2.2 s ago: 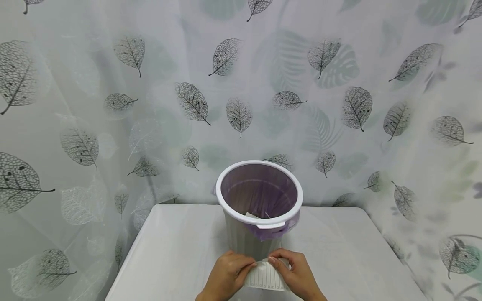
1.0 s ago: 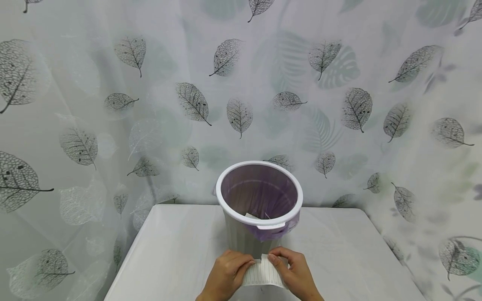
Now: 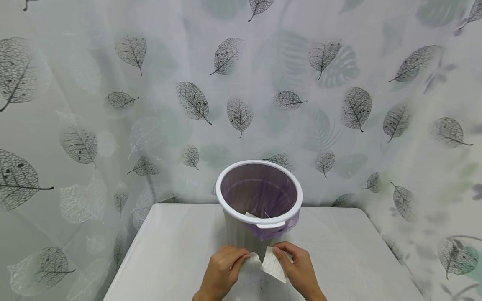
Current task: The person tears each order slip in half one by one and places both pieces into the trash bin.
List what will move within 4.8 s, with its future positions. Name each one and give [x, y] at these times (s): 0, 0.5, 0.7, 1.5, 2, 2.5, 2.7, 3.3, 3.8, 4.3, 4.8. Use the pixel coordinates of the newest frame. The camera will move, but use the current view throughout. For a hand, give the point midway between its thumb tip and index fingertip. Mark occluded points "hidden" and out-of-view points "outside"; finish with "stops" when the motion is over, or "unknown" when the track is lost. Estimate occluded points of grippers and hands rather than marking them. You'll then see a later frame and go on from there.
half of a white lined order slip: [252, 260] [242, 260] [242, 258] [229, 242] [227, 232] [225, 220] [223, 214] [227, 199] [236, 189] [242, 186] hidden
half of a white lined order slip: [273, 265] [284, 261] [284, 259] [289, 246] [288, 232] [286, 218] [283, 212] [276, 200] [272, 194] [268, 193] hidden
left hand: [252, 256] [241, 249] [240, 246] [225, 231] [222, 221] [221, 209] [218, 203] [224, 189] [234, 179] [244, 181] [244, 185]
right hand: [275, 249] [286, 245] [288, 243] [292, 230] [292, 217] [290, 205] [288, 199] [280, 186] [274, 180] [267, 182] [269, 186]

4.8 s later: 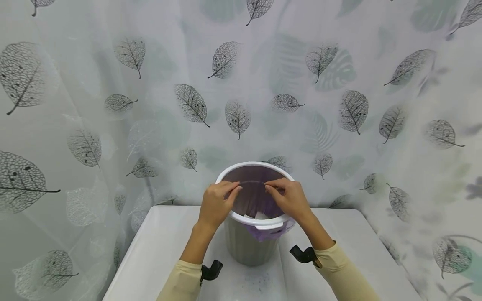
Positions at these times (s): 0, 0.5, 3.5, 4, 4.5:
left hand: [243, 187] [225, 201] unknown
right hand: [268, 187] [281, 197] unknown

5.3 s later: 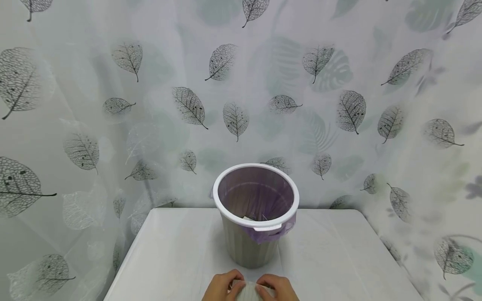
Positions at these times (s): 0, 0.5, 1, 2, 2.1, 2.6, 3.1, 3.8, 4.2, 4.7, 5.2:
half of a white lined order slip: [244, 293] [241, 280] [240, 252] [247, 246] [247, 245] [245, 243] [245, 241] [243, 236] [242, 234] stops
half of a white lined order slip: [255, 294] [257, 281] [255, 253] [262, 247] [262, 247] [263, 245] [264, 244] [266, 237] [267, 231] [265, 228] [266, 227]
left hand: [246, 283] [244, 265] [239, 242] [253, 234] [253, 233] [253, 230] [252, 226] [247, 223] [247, 220] [244, 218] [243, 218]
right hand: [258, 287] [260, 271] [258, 246] [259, 234] [259, 233] [259, 229] [260, 227] [267, 221] [269, 217] stops

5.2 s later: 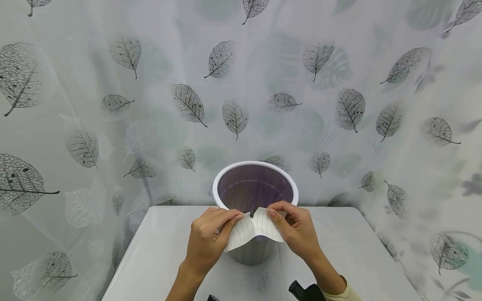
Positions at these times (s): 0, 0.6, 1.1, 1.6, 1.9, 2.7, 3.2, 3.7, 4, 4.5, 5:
half of a white lined order slip: [240, 232] [240, 225] [233, 226] [235, 211] [239, 196] [240, 187] [240, 189] [240, 191] [239, 193] hidden hidden
half of a white lined order slip: [267, 225] [270, 222] [276, 218] [277, 205] [275, 191] [272, 185] [269, 188] [268, 191] [268, 192] hidden hidden
left hand: [244, 217] [239, 214] [231, 211] [233, 197] [237, 183] [239, 173] [240, 175] [241, 178] [239, 178] [239, 180] [234, 181]
right hand: [270, 213] [274, 210] [281, 205] [283, 193] [281, 181] [276, 174] [272, 177] [270, 180] [270, 181] [270, 183] [274, 185]

